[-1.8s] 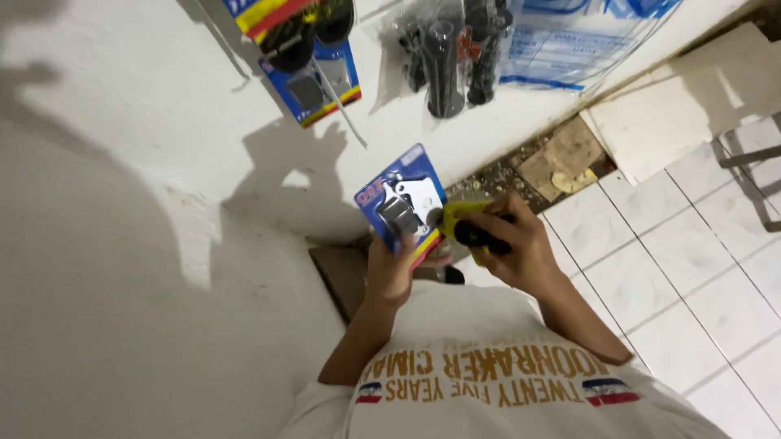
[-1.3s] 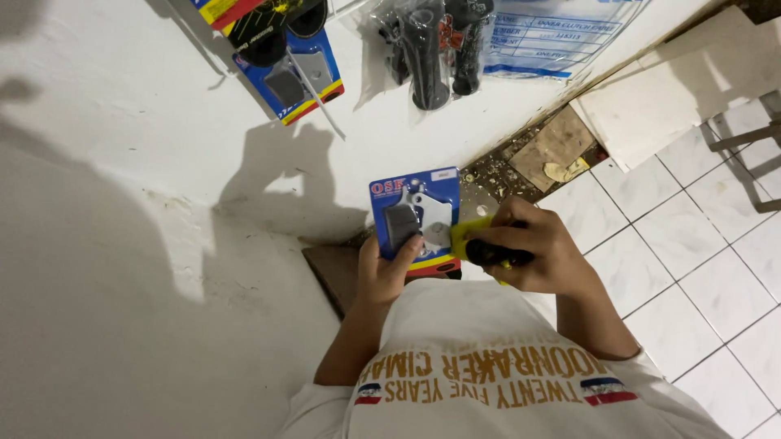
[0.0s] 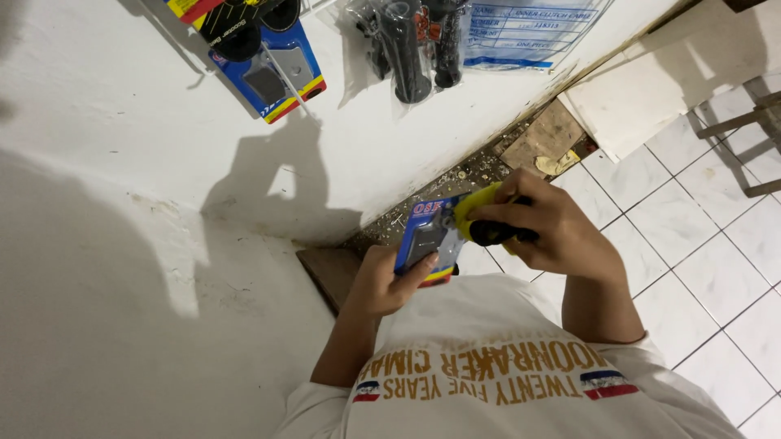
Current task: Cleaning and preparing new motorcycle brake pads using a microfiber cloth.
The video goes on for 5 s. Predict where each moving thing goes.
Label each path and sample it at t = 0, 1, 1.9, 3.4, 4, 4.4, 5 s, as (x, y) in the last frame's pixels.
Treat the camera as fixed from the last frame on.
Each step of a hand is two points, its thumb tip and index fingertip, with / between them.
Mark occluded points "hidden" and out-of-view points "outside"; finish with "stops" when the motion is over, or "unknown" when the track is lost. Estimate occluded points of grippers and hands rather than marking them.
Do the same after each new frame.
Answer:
blue brake pad blister pack: (431, 239) (432, 239) (436, 222) (444, 220) (441, 218) (436, 216) (435, 213)
yellow and black microfiber cloth: (489, 219) (489, 226) (465, 229) (456, 236) (455, 234) (448, 248) (473, 212)
left hand: (434, 261)/(431, 252) (434, 259)/(431, 249) (421, 243)/(426, 220) (450, 259)/(439, 234) (444, 251)/(431, 217) (443, 255)/(419, 214) (450, 260)/(452, 245)
right hand: (497, 238)/(480, 211) (506, 242)/(482, 212) (469, 241)/(466, 208) (465, 249)/(460, 212) (467, 252)/(462, 214) (451, 269)/(448, 233) (475, 229)/(479, 190)

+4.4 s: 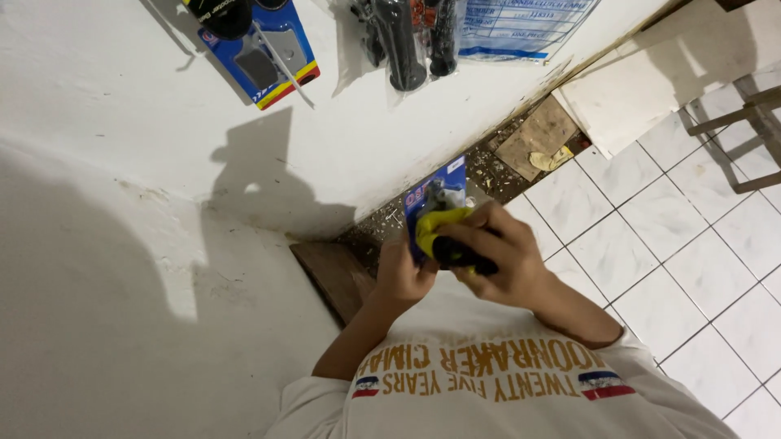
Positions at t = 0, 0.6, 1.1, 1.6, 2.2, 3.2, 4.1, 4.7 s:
blue brake pad blister pack: (436, 211) (433, 208) (434, 205) (427, 199) (422, 198) (407, 200) (419, 200) (430, 201)
yellow and black microfiber cloth: (448, 243) (474, 207) (442, 254) (474, 202) (446, 242) (458, 235) (467, 212) (456, 227)
left hand: (442, 250)/(418, 209) (448, 256)/(451, 240) (440, 256)/(430, 218) (435, 244)/(425, 212) (426, 247)/(416, 212) (428, 242)/(422, 213) (433, 243)/(430, 214) (433, 246)/(432, 218)
right hand: (451, 264)/(448, 227) (475, 224)/(480, 184) (448, 274)/(443, 242) (479, 217)/(487, 181) (456, 259)/(447, 225) (464, 254)/(455, 221) (474, 231)/(481, 193) (463, 243)/(463, 206)

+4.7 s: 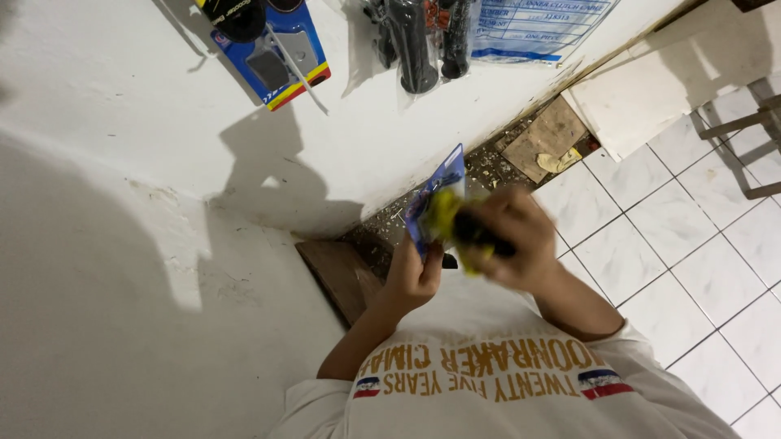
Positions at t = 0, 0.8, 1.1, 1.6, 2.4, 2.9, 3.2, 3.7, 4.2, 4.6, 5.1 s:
blue brake pad blister pack: (436, 201) (440, 199) (436, 197) (440, 200) (442, 198) (445, 208) (444, 214) (418, 216) (405, 201) (400, 202) (397, 206)
yellow and black microfiber cloth: (461, 227) (455, 231) (457, 223) (472, 200) (454, 239) (487, 190) (490, 193) (498, 198) (486, 231) (475, 220) (476, 227)
left hand: (438, 246)/(437, 218) (439, 248)/(438, 227) (434, 248)/(424, 210) (435, 244)/(428, 200) (433, 240)/(425, 197) (435, 246)/(431, 211) (432, 247)/(431, 212) (441, 247)/(440, 220) (416, 242)/(406, 216) (388, 223)/(386, 208) (387, 230)/(379, 202)
right hand: (468, 243)/(469, 206) (456, 249)/(454, 211) (457, 242)/(454, 203) (468, 214)/(472, 174) (454, 261)/(451, 224) (489, 205)/(492, 168) (491, 208)/(494, 167) (501, 208)/(506, 176) (490, 246)/(486, 210) (478, 228)/(480, 201) (475, 240)/(481, 207)

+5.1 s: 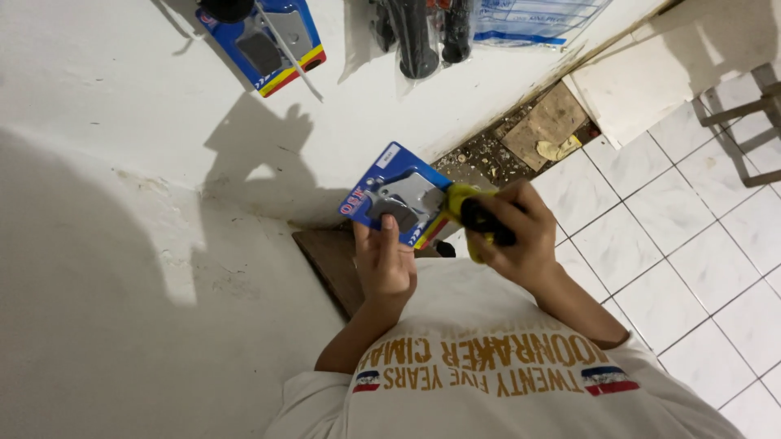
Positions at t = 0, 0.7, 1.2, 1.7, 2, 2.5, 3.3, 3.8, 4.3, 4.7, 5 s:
blue brake pad blister pack: (397, 196) (402, 200) (425, 212) (412, 218) (423, 217) (414, 215) (425, 218) (425, 218) (404, 214) (415, 217) (423, 218)
yellow and black microfiber cloth: (477, 218) (474, 223) (493, 198) (485, 217) (496, 205) (485, 220) (496, 207) (495, 206) (479, 226) (484, 227) (491, 218)
left hand: (387, 221)/(378, 192) (389, 221)/(384, 195) (415, 235)/(409, 211) (398, 234)/(393, 211) (409, 233)/(398, 205) (404, 228)/(399, 205) (411, 231)/(411, 211) (410, 230)/(404, 204) (390, 224)/(387, 202) (399, 225)/(398, 202) (410, 231)/(406, 209)
right hand: (477, 232)/(483, 198) (472, 237)/(475, 200) (493, 211)/(487, 184) (491, 239)/(477, 211) (509, 227)/(491, 198) (492, 238)/(477, 215) (505, 226)/(491, 197) (504, 227)/(489, 196) (498, 243)/(469, 222) (498, 245)/(476, 225) (498, 234)/(483, 211)

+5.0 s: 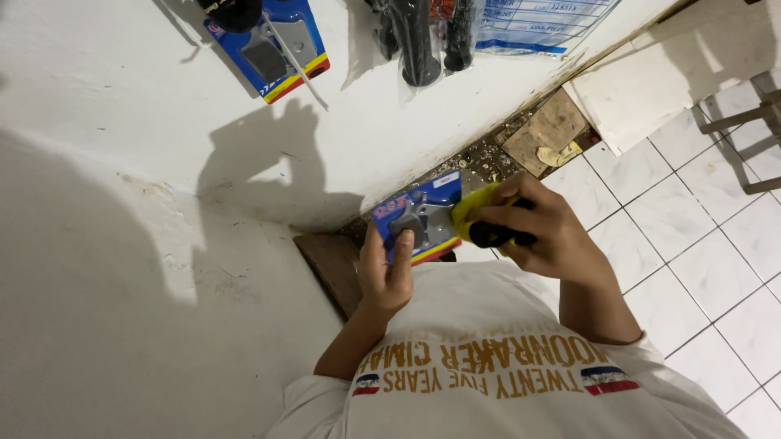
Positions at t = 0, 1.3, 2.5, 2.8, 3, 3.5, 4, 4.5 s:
blue brake pad blister pack: (419, 221) (438, 223) (434, 223) (439, 227) (434, 222) (437, 224) (440, 233) (404, 196)
yellow and black microfiber cloth: (486, 221) (499, 208) (494, 210) (501, 205) (495, 209) (492, 215) (485, 209) (456, 214)
left hand: (406, 234)/(402, 212) (428, 238)/(428, 227) (424, 234)/(423, 220) (428, 241)/(426, 225) (424, 238)/(422, 222) (427, 235)/(424, 232) (433, 239)/(436, 226) (413, 236)/(408, 221)
right hand: (492, 236)/(478, 214) (507, 223)/(494, 195) (507, 229)/(491, 197) (507, 221)/(496, 193) (507, 227)/(491, 197) (501, 233)/(485, 206) (499, 228)/(482, 194) (462, 220)/(465, 193)

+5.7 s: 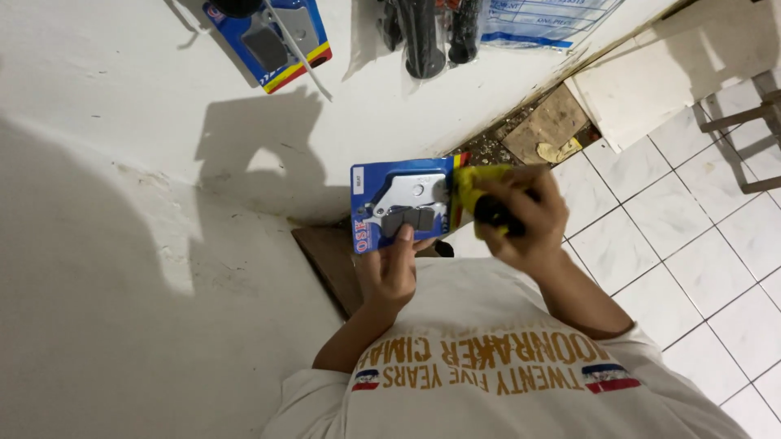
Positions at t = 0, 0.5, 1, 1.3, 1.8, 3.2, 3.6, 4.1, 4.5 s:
blue brake pad blister pack: (409, 202) (394, 201) (408, 206) (402, 205) (405, 201) (404, 198) (405, 203) (417, 207) (428, 210)
yellow and black microfiber cloth: (487, 201) (451, 243) (487, 203) (482, 204) (454, 242) (473, 208) (484, 201) (483, 214) (489, 203)
left hand: (416, 234)/(408, 225) (407, 237)/(394, 223) (410, 239)/(407, 224) (406, 236)/(399, 212) (405, 231)/(402, 215) (406, 229)/(404, 210) (415, 239)/(411, 222) (415, 238)/(413, 225) (435, 243)/(422, 226)
right hand: (482, 220)/(485, 184) (452, 260)/(445, 227) (485, 218)/(488, 186) (483, 218)/(483, 181) (459, 256)/(444, 229) (473, 224)/(469, 185) (482, 216)/(482, 172) (481, 231)/(484, 194) (486, 220)/(492, 181)

